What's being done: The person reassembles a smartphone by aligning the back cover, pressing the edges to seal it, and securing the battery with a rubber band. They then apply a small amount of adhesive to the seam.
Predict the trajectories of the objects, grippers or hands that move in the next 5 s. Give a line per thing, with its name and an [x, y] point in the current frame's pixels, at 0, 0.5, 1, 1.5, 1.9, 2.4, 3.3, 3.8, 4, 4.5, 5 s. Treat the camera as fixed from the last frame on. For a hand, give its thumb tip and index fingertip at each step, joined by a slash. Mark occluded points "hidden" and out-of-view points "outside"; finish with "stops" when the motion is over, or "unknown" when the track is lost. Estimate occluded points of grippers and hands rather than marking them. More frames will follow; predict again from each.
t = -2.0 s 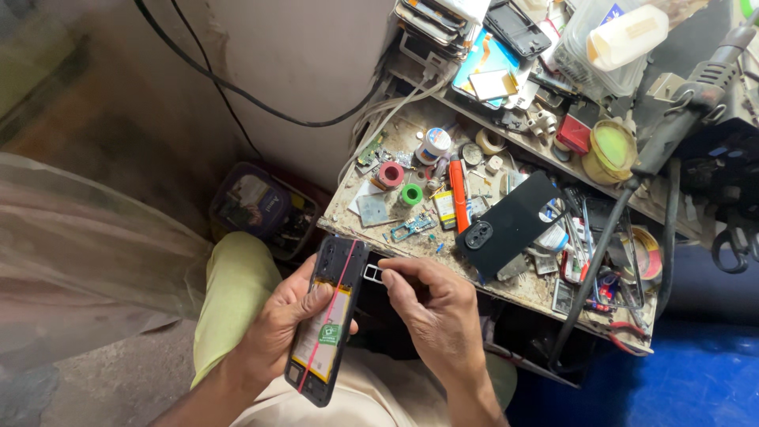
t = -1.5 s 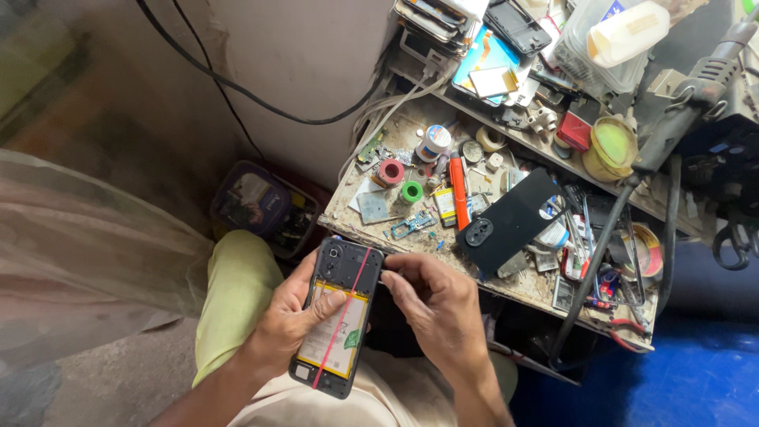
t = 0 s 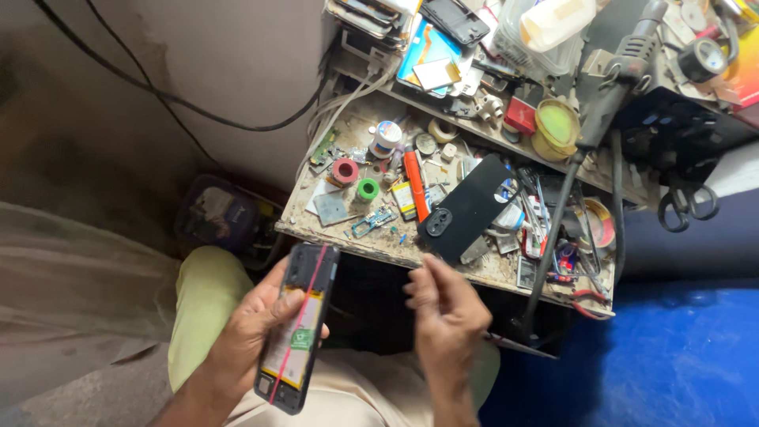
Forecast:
smartphone with exposed battery and pink rubber band: [296, 326] [260, 316] [265, 325] [271, 327] [273, 324] [273, 326] [274, 327] [278, 328] [277, 330] [284, 329] [295, 326]
black phone back cover: [470, 208] [470, 208] [470, 208] [472, 216] [482, 206] [553, 214] [561, 198] [548, 225] stops
blue and white glue tube: [510, 217] [510, 217] [510, 217] [510, 217] [510, 217] [510, 217] [510, 217] [510, 217] [510, 217] [499, 211] [509, 192]
left hand: [299, 295]/[316, 255] [256, 291]/[274, 249] [263, 301]/[277, 255] [269, 302]/[278, 252] [270, 300]/[279, 249] [270, 302]/[277, 250] [273, 305]/[281, 252] [276, 306]/[282, 251] [274, 307]/[282, 255] [282, 306]/[286, 253] [296, 304]/[303, 264]
right hand: [418, 271]/[424, 254] [600, 271]/[608, 266] [503, 242]/[504, 248] [487, 230]/[486, 241] [496, 213]/[498, 227] [577, 225]/[574, 230] [556, 215]/[568, 212] [447, 216]/[444, 205] [515, 196]/[516, 186] [504, 178]/[517, 183] [615, 121]/[610, 130]

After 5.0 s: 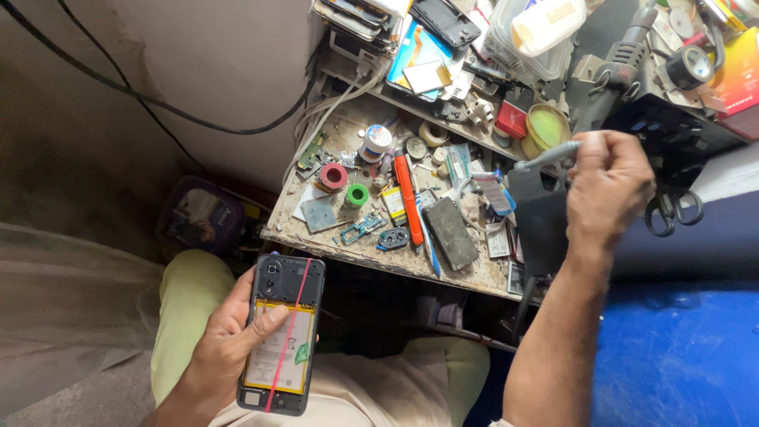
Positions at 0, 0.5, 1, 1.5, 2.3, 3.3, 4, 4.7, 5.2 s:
smartphone with exposed battery and pink rubber band: [281, 333] [301, 312] [308, 308] [339, 298] [326, 299] [327, 307] [318, 314] [318, 319] [322, 322]
grey precision screwdriver: [548, 157] [492, 204] [437, 249] [385, 292] [383, 306] [386, 310] [352, 315] [362, 312] [372, 305]
blue and white glue tube: [495, 193] [473, 204] stops
left hand: [282, 310]/[288, 269] [305, 293]/[289, 242] [311, 297]/[312, 253] [344, 288]/[355, 275] [334, 288]/[341, 287] [334, 295]/[341, 292] [323, 304]/[276, 231] [325, 307]/[307, 245] [326, 299]/[337, 296]
right hand: [596, 124]/[591, 133] [440, 237]/[454, 212] [443, 230]/[457, 217] [386, 292]/[387, 288] [370, 312]/[379, 293] [372, 317]/[378, 295] [337, 316]/[347, 303] [349, 312]/[358, 301] [374, 305]/[375, 297]

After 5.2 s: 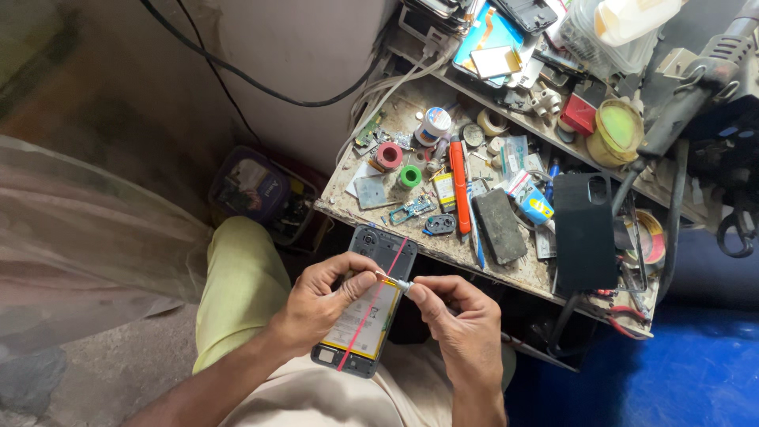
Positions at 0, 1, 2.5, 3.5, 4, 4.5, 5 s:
smartphone with exposed battery and pink rubber band: [364, 301] [359, 299] [355, 280] stops
grey precision screwdriver: [414, 292] [421, 301] [379, 306] [373, 307] stops
left hand: [370, 279]/[381, 278] [372, 285]/[378, 256] [352, 292]/[328, 225] stops
right hand: [416, 291]/[417, 285] [407, 303]/[418, 287] [363, 311]/[379, 284] [354, 317]/[369, 282] [359, 308]/[371, 284] stops

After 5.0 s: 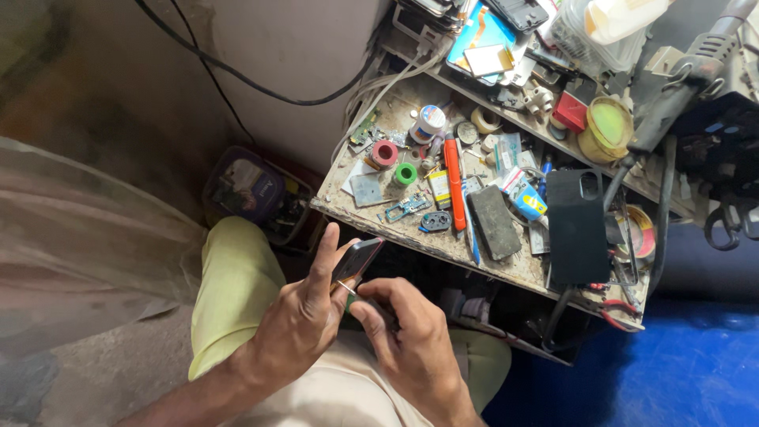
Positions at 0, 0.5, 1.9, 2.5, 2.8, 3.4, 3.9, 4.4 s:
smartphone with exposed battery and pink rubber band: [349, 280] [342, 275] [347, 293] [347, 295] [347, 295] [350, 297] [338, 292] [326, 292]
grey precision screwdriver: [369, 304] [395, 319] [397, 347] [410, 331] [410, 331] [402, 321] [425, 341] [452, 269]
left hand: [348, 290]/[325, 227] [344, 262]/[314, 201] [362, 313]/[349, 237] [360, 318]/[351, 240] [361, 319]/[351, 239] [363, 321]/[353, 241] [342, 286]/[354, 247] [324, 287]/[345, 235]
right hand: [356, 309]/[366, 288] [369, 312]/[366, 308] [372, 313]/[374, 293] [371, 313]/[375, 294] [371, 313]/[375, 292] [378, 299]/[386, 294] [405, 306]/[408, 305] [435, 249]/[442, 253]

